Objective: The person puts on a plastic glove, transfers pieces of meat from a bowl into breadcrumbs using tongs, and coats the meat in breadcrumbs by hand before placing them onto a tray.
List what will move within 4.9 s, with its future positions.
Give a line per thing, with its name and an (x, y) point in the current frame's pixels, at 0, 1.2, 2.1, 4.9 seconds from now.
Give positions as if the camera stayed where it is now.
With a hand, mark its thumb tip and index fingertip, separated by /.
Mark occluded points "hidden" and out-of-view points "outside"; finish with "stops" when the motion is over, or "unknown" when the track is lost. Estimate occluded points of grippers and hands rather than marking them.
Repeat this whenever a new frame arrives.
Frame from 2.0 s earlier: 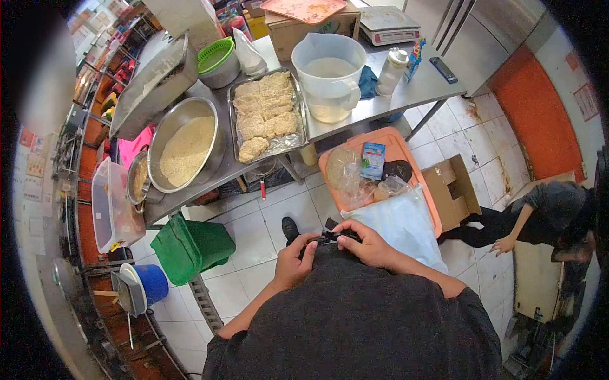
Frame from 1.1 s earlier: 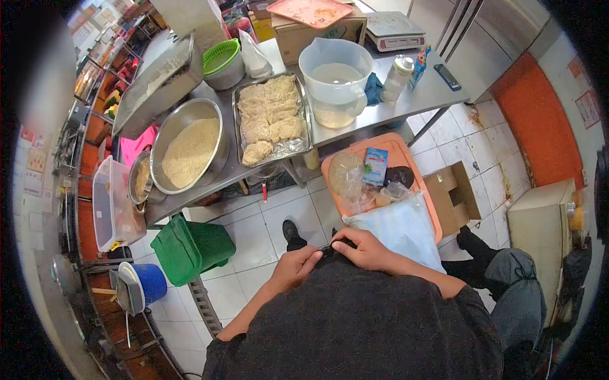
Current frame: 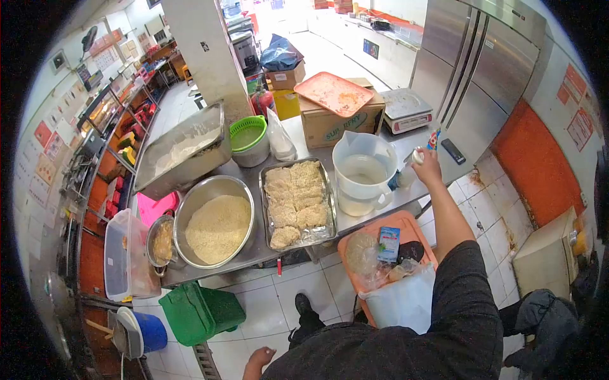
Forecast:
clear bottle with white cap: (411, 167) (389, 318) (177, 327) (63, 221)
left hand: (276, 351)/(271, 353) (380, 327)/(379, 287) (220, 326)/(243, 290) (178, 267)/(183, 244)
right hand: (412, 166)/(420, 152) (396, 291)/(400, 295) (219, 315)/(222, 293) unknown

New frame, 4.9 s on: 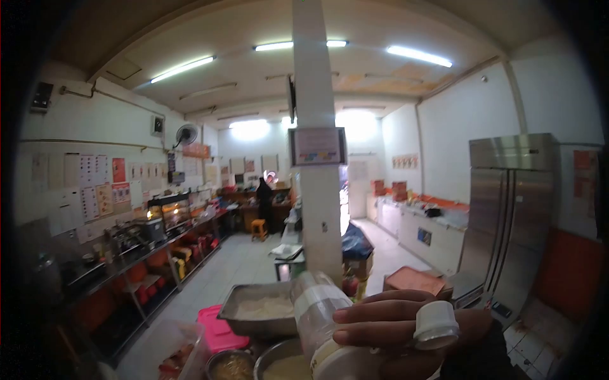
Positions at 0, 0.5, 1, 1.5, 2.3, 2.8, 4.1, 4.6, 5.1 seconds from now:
clear bottle with white cap: (324, 323) outside outside outside (449, 366) (480, 330) hidden hidden hidden
left hand: outside/(316, 379) outside outside outside outside outside unknown
right hand: outside/(348, 375) outside/(331, 343) outside/(368, 378) (397, 371)/(400, 375) (456, 367)/(460, 349) (478, 333)/(488, 318) (349, 329)/(349, 323) (301, 337)/(301, 334) (294, 344)/(295, 341)

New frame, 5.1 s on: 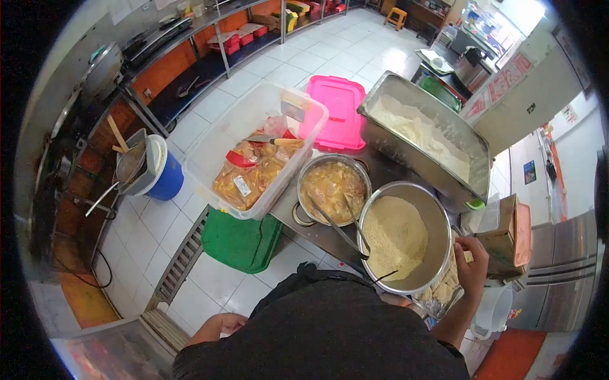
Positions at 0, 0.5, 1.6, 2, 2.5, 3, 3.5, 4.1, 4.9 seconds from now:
left hand: (251, 326)/(257, 328) (262, 332)/(265, 333) (282, 101)/(278, 101) (362, 264)/(370, 265) (347, 291)/(355, 285) (336, 222)/(349, 210) (368, 261)/(375, 238) (336, 233)/(325, 231) (372, 264)/(377, 252)
right hand: (459, 245)/(461, 240) (444, 239)/(447, 233) (479, 303)/(482, 300) (414, 271)/(409, 257) (367, 241)/(373, 234) (360, 258)/(362, 254) (386, 245)/(391, 242) (390, 248)/(395, 240) (411, 224)/(375, 210)

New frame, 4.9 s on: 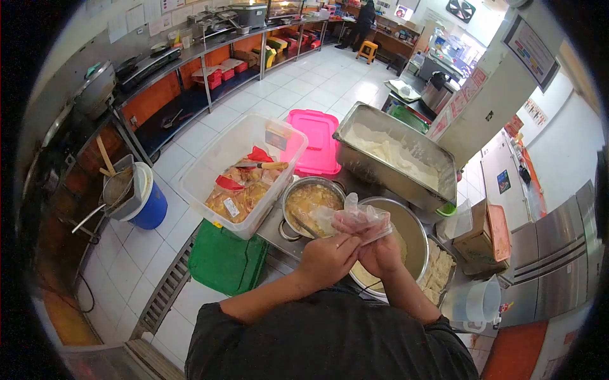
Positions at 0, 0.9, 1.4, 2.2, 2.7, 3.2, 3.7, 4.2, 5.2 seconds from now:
metal tongs: (304, 226) (304, 226) (304, 226) (304, 226) (304, 226) (304, 226) (304, 226) (304, 226) (318, 234)
left hand: (355, 252)/(358, 240) (323, 210)/(320, 206) (372, 251)/(366, 235) (340, 232)/(332, 230) (373, 242)/(371, 233) (387, 248)/(394, 242) (396, 237)/(402, 233) (397, 250)/(400, 242) (304, 258)/(302, 253)
right hand: (384, 215)/(353, 207) (394, 216)/(361, 213) (396, 214)/(373, 194) (407, 215)/(376, 204) (390, 220)/(375, 198) (410, 215)/(397, 188) (416, 207)/(408, 183) (411, 195)/(402, 182) (332, 249)/(336, 229)

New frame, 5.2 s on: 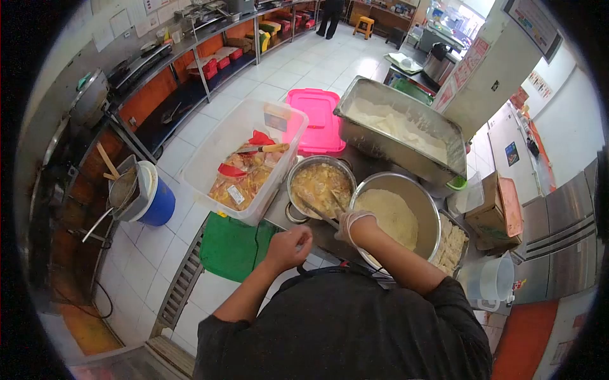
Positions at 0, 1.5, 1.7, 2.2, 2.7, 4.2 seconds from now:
metal tongs: (325, 215) (338, 182) (344, 186) (335, 187) (334, 173) (367, 188)
left hand: (311, 241)/(309, 236) (254, 301)/(251, 301) (249, 304)/(245, 303) (260, 290)/(258, 292) (251, 298)/(249, 299) (257, 287)/(253, 282)
right hand: (340, 230)/(344, 209) (370, 180)/(376, 177) (378, 172)/(383, 171) (363, 188)/(366, 185) (371, 174)/(373, 163) (394, 212)/(400, 206)

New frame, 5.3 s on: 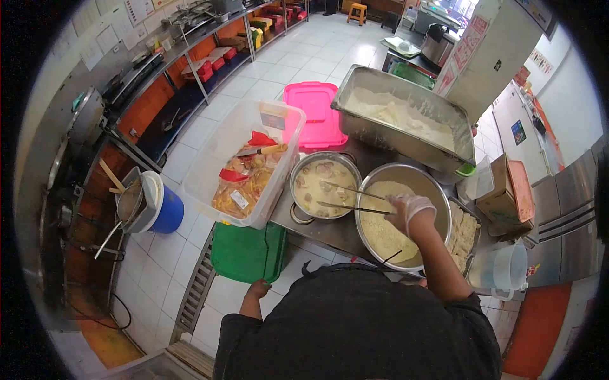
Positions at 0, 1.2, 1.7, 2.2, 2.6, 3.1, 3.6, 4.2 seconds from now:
metal tongs: (359, 199) (351, 183) (337, 201) (354, 189) (365, 181) (373, 183) (375, 177) (401, 204)
batter-coated piece of meat: hidden hidden hidden (310, 180) (322, 166) (334, 161) (338, 160) (355, 188)
left hand: (272, 286)/(265, 282) (273, 289)/(267, 286) (276, 286)/(270, 283) (270, 298)/(266, 296) (275, 289)/(270, 292) (272, 295)/(267, 283) stops
right hand: (391, 215)/(394, 200) (386, 199)/(389, 185) (367, 211)/(374, 202) (385, 209)/(390, 199) (395, 208)/(401, 199) (399, 210)/(405, 200) (402, 206)/(408, 196) (431, 232)/(433, 223)

